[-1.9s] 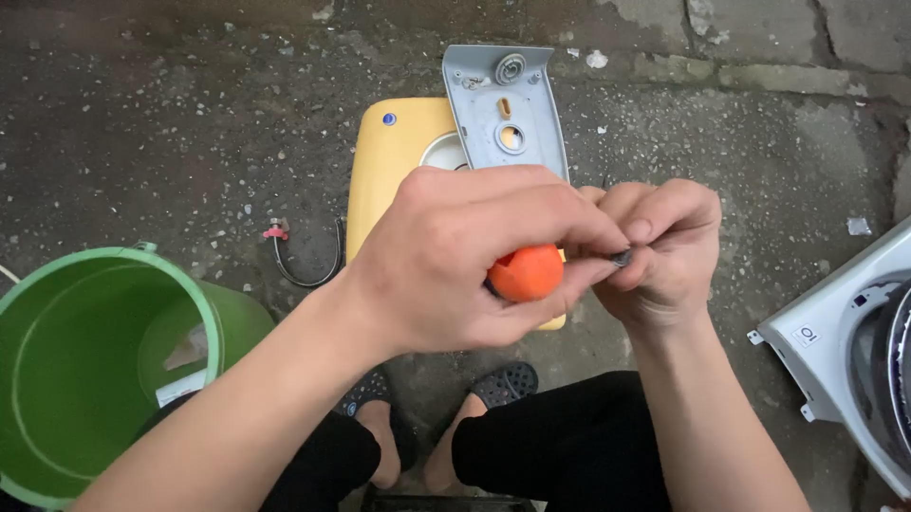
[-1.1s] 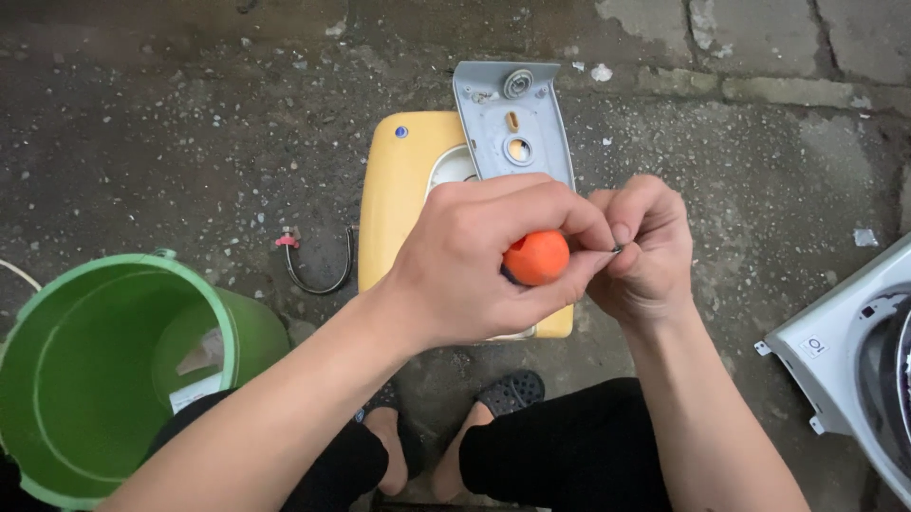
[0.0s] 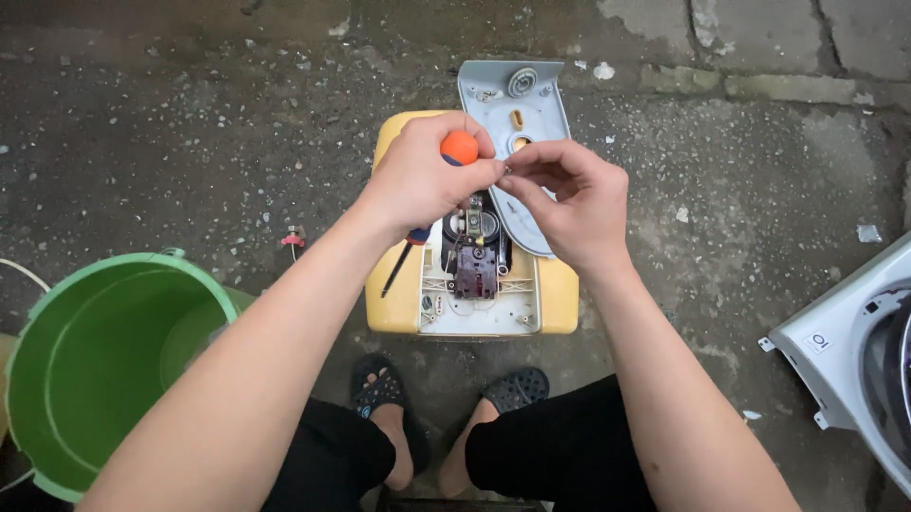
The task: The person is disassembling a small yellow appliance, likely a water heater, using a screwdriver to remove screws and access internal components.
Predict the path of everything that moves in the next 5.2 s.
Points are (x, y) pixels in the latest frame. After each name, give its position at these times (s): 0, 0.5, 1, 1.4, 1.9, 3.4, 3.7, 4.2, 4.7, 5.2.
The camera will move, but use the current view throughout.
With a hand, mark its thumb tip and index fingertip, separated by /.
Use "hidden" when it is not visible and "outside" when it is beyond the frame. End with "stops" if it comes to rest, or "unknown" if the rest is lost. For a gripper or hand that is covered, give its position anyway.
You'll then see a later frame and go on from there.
orange and blue screwdriver: (426, 216) (458, 198) (395, 240) (389, 228) (398, 228) (408, 229) (399, 229) (463, 173) (452, 135) (478, 131)
left hand: (498, 172)/(495, 157) (457, 223)/(476, 206) (451, 256)/(470, 237) (455, 247)/(457, 239) (458, 241)/(475, 229) (471, 241)/(486, 229) (464, 236)/(475, 226) (468, 184)/(474, 174) (455, 146)/(459, 137) (493, 139)/(488, 131)
right hand: (505, 178)/(516, 156) (533, 174)/(571, 134) (543, 162)/(582, 123) (526, 163)/(557, 120) (521, 168)/(552, 124) (540, 168)/(571, 115) (538, 169)/(571, 115) (532, 185)/(555, 132) (541, 200)/(545, 167) (509, 209)/(512, 197)

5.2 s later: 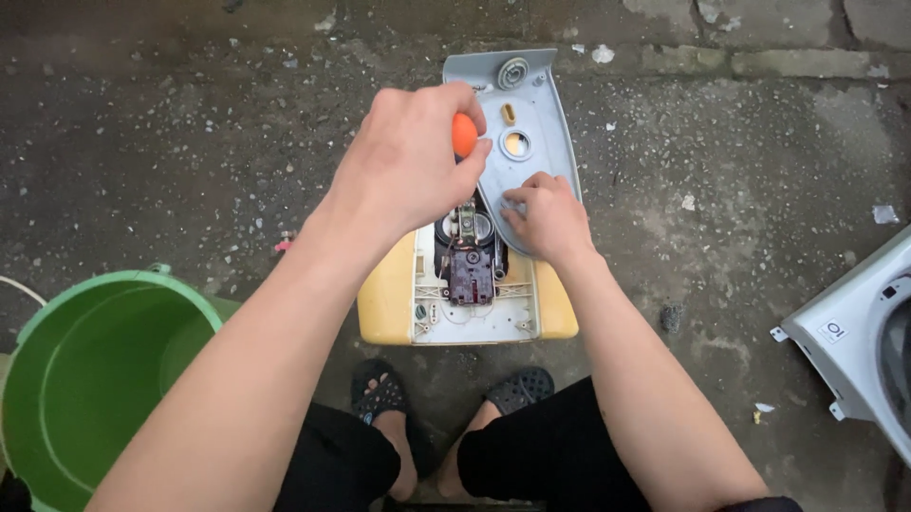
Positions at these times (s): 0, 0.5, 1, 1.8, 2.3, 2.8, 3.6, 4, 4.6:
orange and blue screwdriver: (463, 137) (459, 138) (460, 142) (469, 142) (464, 151) (469, 106) (527, 127) (526, 151) (546, 131)
small screw: (525, 195) (525, 182) (526, 168) hidden hidden hidden hidden hidden (575, 196)
left hand: (479, 146)/(474, 136) (467, 146)/(467, 141) (469, 149)/(465, 147) (476, 151)/(469, 141) (471, 162)/(459, 153) (451, 154)/(467, 88) (525, 168)/(539, 107) (538, 193)/(533, 135) (605, 141)/(563, 82)
right hand: (505, 210)/(508, 197) (507, 205)/(508, 211) (529, 174)/(527, 169) (490, 337)/(487, 347) (475, 342)/(472, 340) (484, 259)/(474, 262) (478, 313)/(488, 321) (505, 349)/(498, 342) (590, 186)/(586, 186)

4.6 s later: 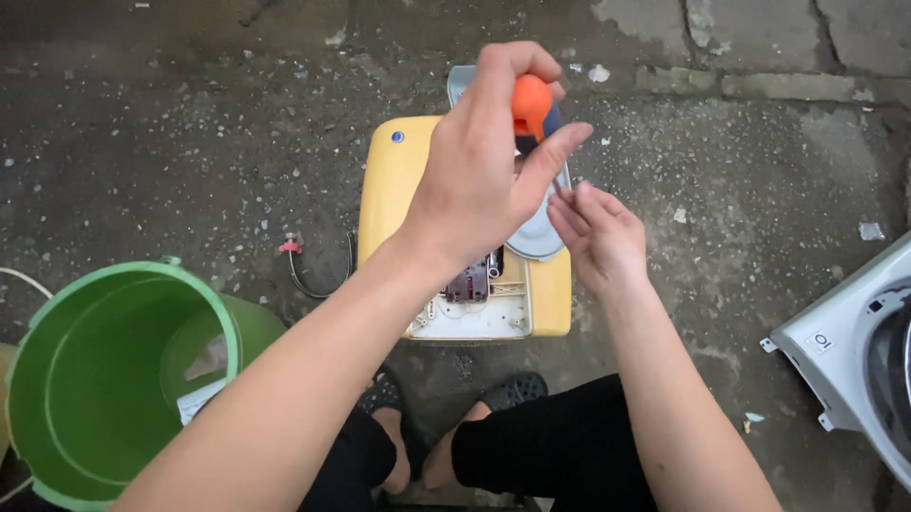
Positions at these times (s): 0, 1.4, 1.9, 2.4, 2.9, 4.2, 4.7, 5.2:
orange and blue screwdriver: (537, 131) (449, 111) (527, 199) (565, 238) (562, 239) hidden (558, 247) (547, 247)
small screw: (565, 196) (559, 171) hidden hidden hidden hidden hidden hidden
left hand: (584, 132)/(546, 80) (462, 60)/(367, 24) (556, 226)/(534, 168) (555, 262)/(567, 228) (551, 270)/(557, 226) (539, 264)/(556, 236) (541, 265)/(565, 234) (532, 268)/(556, 239)
right hand: (580, 187)/(576, 188) (555, 184)/(554, 182) (505, 260)/(510, 258) (481, 279)/(484, 271) (477, 288)/(481, 275) (494, 303)/(500, 287) (488, 308)/(493, 294) (495, 301)/(495, 285)

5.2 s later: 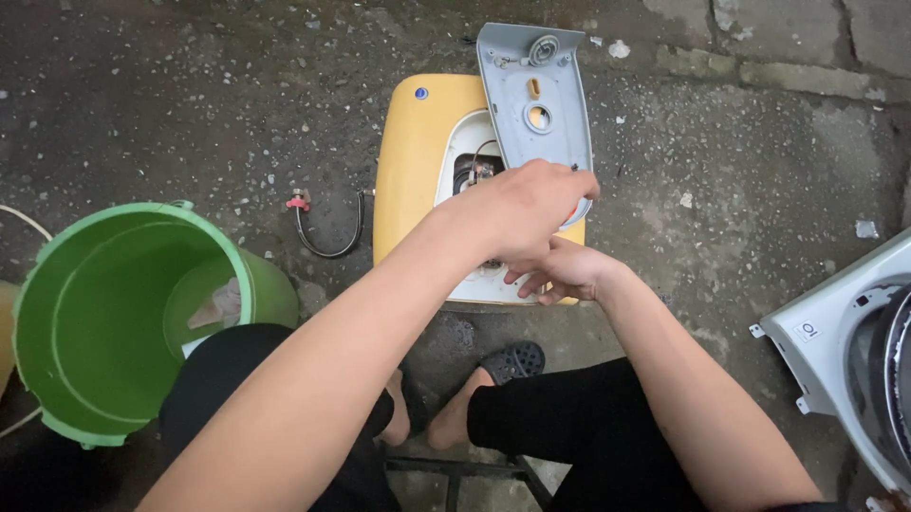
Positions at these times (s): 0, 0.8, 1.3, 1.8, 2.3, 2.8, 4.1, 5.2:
orange and blue screwdriver: (569, 216) (568, 216) (570, 208) (572, 210) (567, 205) hidden (555, 203) (548, 211)
left hand: (559, 234)/(584, 207) (556, 227)/(593, 207) (561, 224)/(593, 199) (571, 230)/(587, 200) (579, 238)/(563, 211) (560, 206)/(561, 212) (540, 214)/(544, 216) (553, 208)/(553, 213)
right hand: (511, 268)/(509, 253) (513, 276)/(510, 258) (511, 277)/(510, 262) (510, 269)/(510, 256) (546, 233)/(545, 207) (549, 219)/(536, 138) (542, 227)/(531, 157) (554, 239)/(538, 168)

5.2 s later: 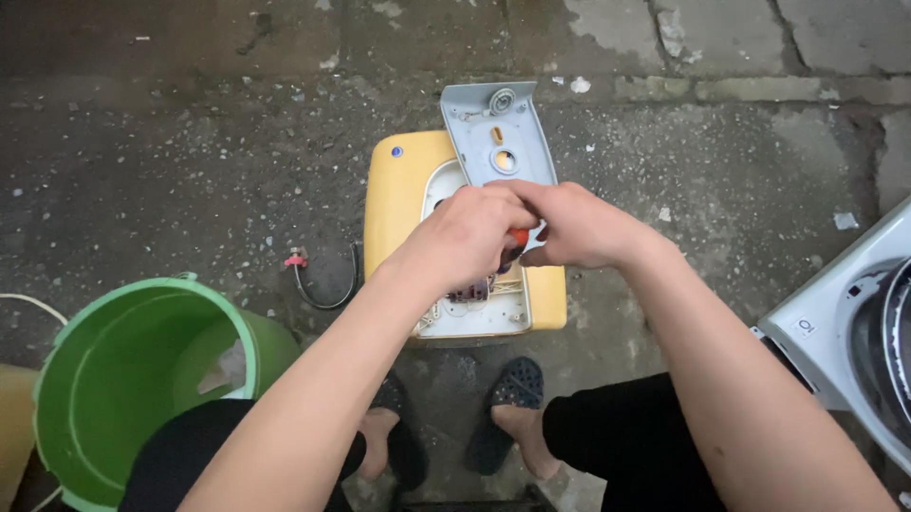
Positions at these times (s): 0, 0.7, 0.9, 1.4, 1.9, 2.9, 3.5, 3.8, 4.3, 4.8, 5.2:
orange and blue screwdriver: (514, 245) (514, 241) (497, 265) (514, 239) (521, 232) (521, 244) (523, 235) (525, 250) (519, 238) (529, 241) (527, 242)
left hand: (518, 241)/(518, 246) (511, 247)/(521, 249) (516, 235)/(522, 238) (530, 246)/(534, 243) (513, 235)/(538, 226) (518, 252)/(528, 239) (520, 247)/(516, 240) (526, 258)/(524, 266) (519, 252)/(519, 253) (523, 254)/(524, 253) (526, 250)/(523, 252)
right hand: (522, 270)/(501, 208) (506, 268)/(503, 227) (503, 256)/(507, 218) (507, 273)/(515, 228) (471, 308)/(487, 311) (518, 298)/(522, 275) (509, 278)/(505, 240) (511, 286)/(507, 256) (511, 296)/(515, 264) (507, 323)/(517, 279) (505, 281)/(510, 272)

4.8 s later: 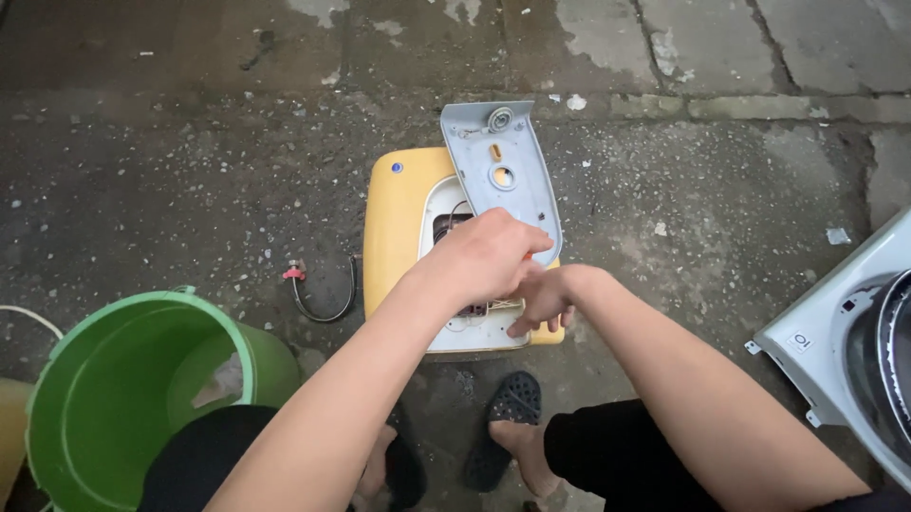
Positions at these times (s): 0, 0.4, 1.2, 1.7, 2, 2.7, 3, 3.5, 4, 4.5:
orange and blue screwdriver: (527, 259) (525, 258) (528, 253) (532, 251) hidden hidden hidden hidden (526, 266) (520, 277)
left hand: (521, 271)/(522, 270) (524, 267)/(521, 270) (532, 261)/(534, 249) (541, 265)/(533, 257) (518, 270)/(521, 261) (529, 267)/(570, 233) (536, 261)/(559, 224) (550, 260)/(556, 208) (518, 264)/(517, 265) (510, 277)/(523, 262)
right hand: (505, 338)/(514, 295) (503, 297)/(508, 287) (491, 339)/(490, 309) (493, 344)/(490, 310) (489, 344)/(484, 310) (488, 302)/(496, 264) (510, 295)/(518, 257) (507, 290)/(516, 255) (511, 285)/(509, 272) (501, 315)/(500, 278)

